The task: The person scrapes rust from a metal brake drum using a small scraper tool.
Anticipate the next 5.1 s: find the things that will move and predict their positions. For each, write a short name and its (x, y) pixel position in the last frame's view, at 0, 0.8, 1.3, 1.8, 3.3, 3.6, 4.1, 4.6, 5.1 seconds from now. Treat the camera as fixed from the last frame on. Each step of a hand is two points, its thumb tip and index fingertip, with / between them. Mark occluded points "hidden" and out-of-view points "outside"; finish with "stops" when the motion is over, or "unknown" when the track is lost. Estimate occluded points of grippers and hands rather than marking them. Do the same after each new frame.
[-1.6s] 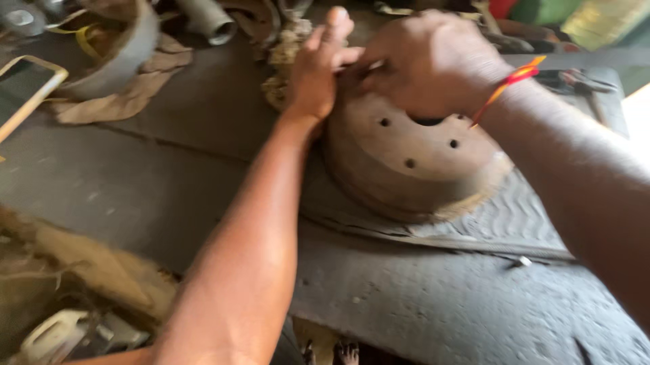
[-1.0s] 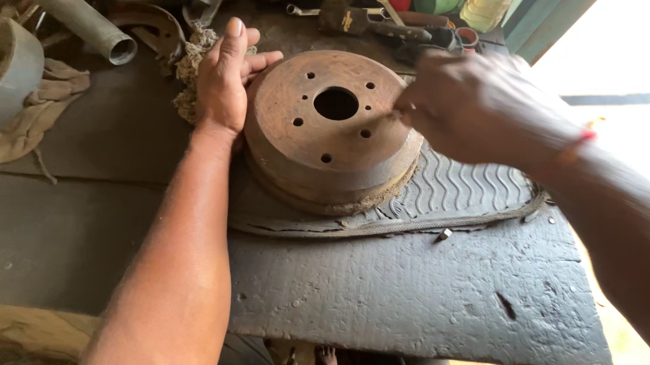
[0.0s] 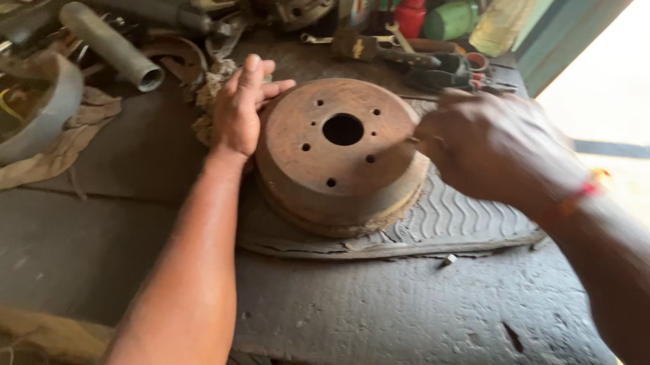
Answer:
long flat metal scraper blade: (414, 141) (406, 121) (387, 97) (378, 89) (419, 165) (403, 119) (409, 144) (384, 133) (358, 116)
right hand: (421, 138)/(426, 135) (405, 121)/(409, 113) (391, 101)/(391, 88) (389, 98)/(392, 80) (422, 175)/(430, 167) (416, 122)/(417, 111) (403, 149)/(407, 138) (391, 134)/(402, 127) (365, 122)/(373, 106)

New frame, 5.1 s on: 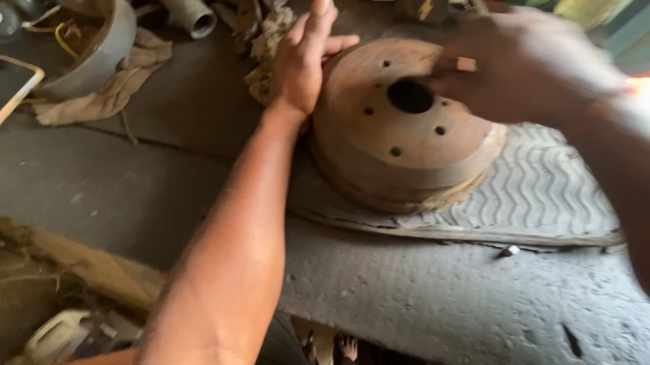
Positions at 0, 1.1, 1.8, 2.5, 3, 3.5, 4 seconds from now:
long flat metal scraper blade: (432, 79) (449, 60) (420, 46) (471, 61) (514, 75) (534, 86) (529, 81)
left hand: (312, 11)/outside outside (316, 7)/outside (309, 26)/outside (312, 4)/(323, 1) outside/(334, 13) outside/(332, 13)
right hand: (440, 86)/(451, 69) (445, 66)/(450, 45) (427, 44)/(427, 32) (419, 50)/(414, 48) (505, 85)/(514, 70) (527, 92)/(528, 74) (514, 102)/(529, 62)

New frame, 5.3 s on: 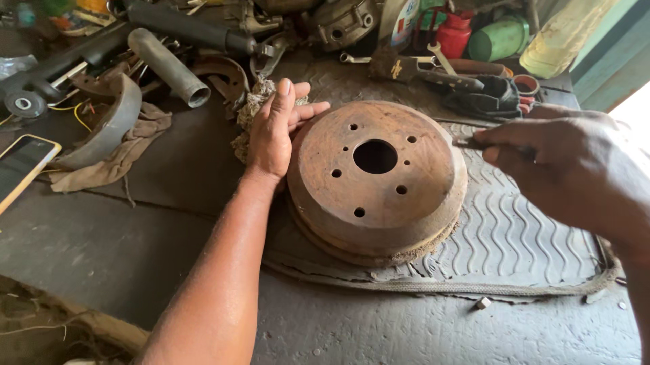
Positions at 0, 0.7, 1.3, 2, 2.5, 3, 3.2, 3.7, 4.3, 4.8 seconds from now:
long flat metal scraper blade: (477, 144) (421, 127) (412, 118) (387, 106) (398, 124) (452, 146) (428, 124) (426, 113) (406, 108) (427, 139)
left hand: (279, 84)/(304, 87) (284, 87)/(310, 86) (280, 89)/(300, 85) (280, 85)/(301, 80) (283, 89)/(301, 80) (279, 91)/(297, 78) (283, 89)/(304, 85) (277, 84)/(297, 76) stops
right hand: (490, 155)/(485, 135) (435, 136)/(440, 126) (419, 122)/(425, 116) (398, 104)/(401, 99) (414, 118)/(417, 106) (454, 150)/(453, 136) (441, 128)/(447, 119) (433, 117)/(438, 107) (430, 109)/(432, 97) (436, 149)/(439, 139)

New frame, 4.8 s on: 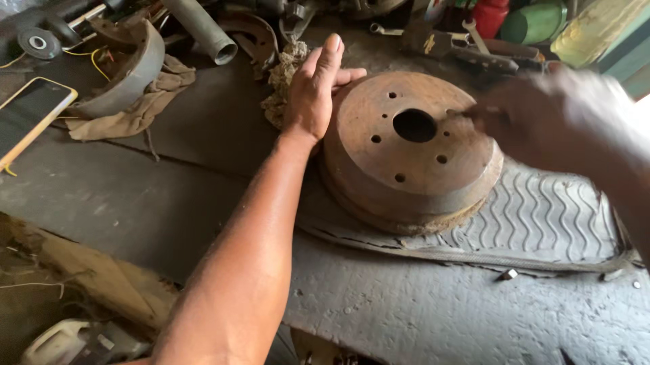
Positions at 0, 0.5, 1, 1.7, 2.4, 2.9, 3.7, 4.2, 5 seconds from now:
long flat metal scraper blade: (469, 113) (427, 93) (419, 96) (412, 78) (390, 93) (380, 96) (418, 70) (446, 91) (524, 167)
right hand: (480, 123)/(481, 114) (440, 98)/(440, 87) (435, 96)/(434, 86) (424, 81)/(420, 73) (391, 88)/(390, 83) (396, 105)/(396, 91) (419, 77)/(418, 65) (452, 93)/(463, 87) (375, 134)/(386, 130)

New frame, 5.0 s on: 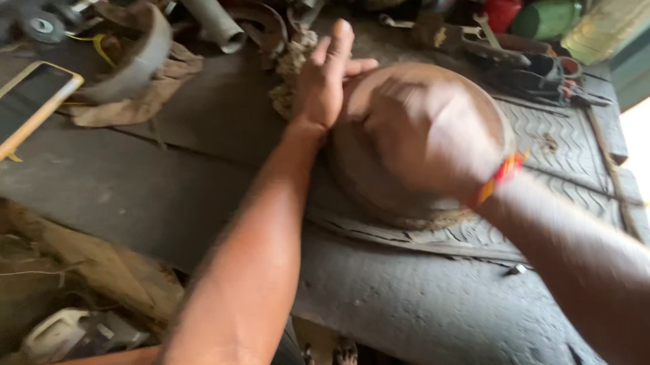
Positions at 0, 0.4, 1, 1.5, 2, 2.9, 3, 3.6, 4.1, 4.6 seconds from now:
long flat metal scraper blade: (538, 172) (522, 111) (531, 105) (618, 172) outside (609, 234) (638, 241) (595, 165) outside outside
right hand: (386, 133)/(397, 130) (371, 78)/(371, 62) (368, 96)/(367, 85) (463, 167)/(473, 159) (498, 138)/(497, 128) (458, 178)/(452, 171) (486, 174)/(466, 173) (492, 118)/(493, 110) (496, 133)/(499, 129) (571, 163)/(579, 131)

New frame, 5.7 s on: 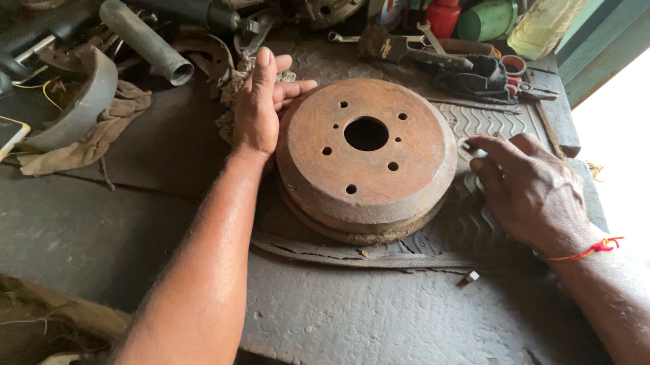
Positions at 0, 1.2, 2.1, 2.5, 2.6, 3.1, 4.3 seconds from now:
long flat metal scraper blade: (469, 148) (579, 224) (575, 246) (567, 261) (592, 250) (601, 257) (521, 256)
left hand: (256, 52)/(284, 61) (272, 56)/(301, 63) (274, 58)/(302, 61) (269, 58)/(297, 56) (276, 58)/(303, 62) (278, 61)/(304, 56) (275, 63)/(302, 63)
right hand: (476, 163)/(473, 144) (453, 163)/(441, 156) (451, 161)/(448, 157) (432, 196)/(429, 190) (466, 171)/(458, 160) (488, 172)/(495, 169) (390, 209)/(381, 199)

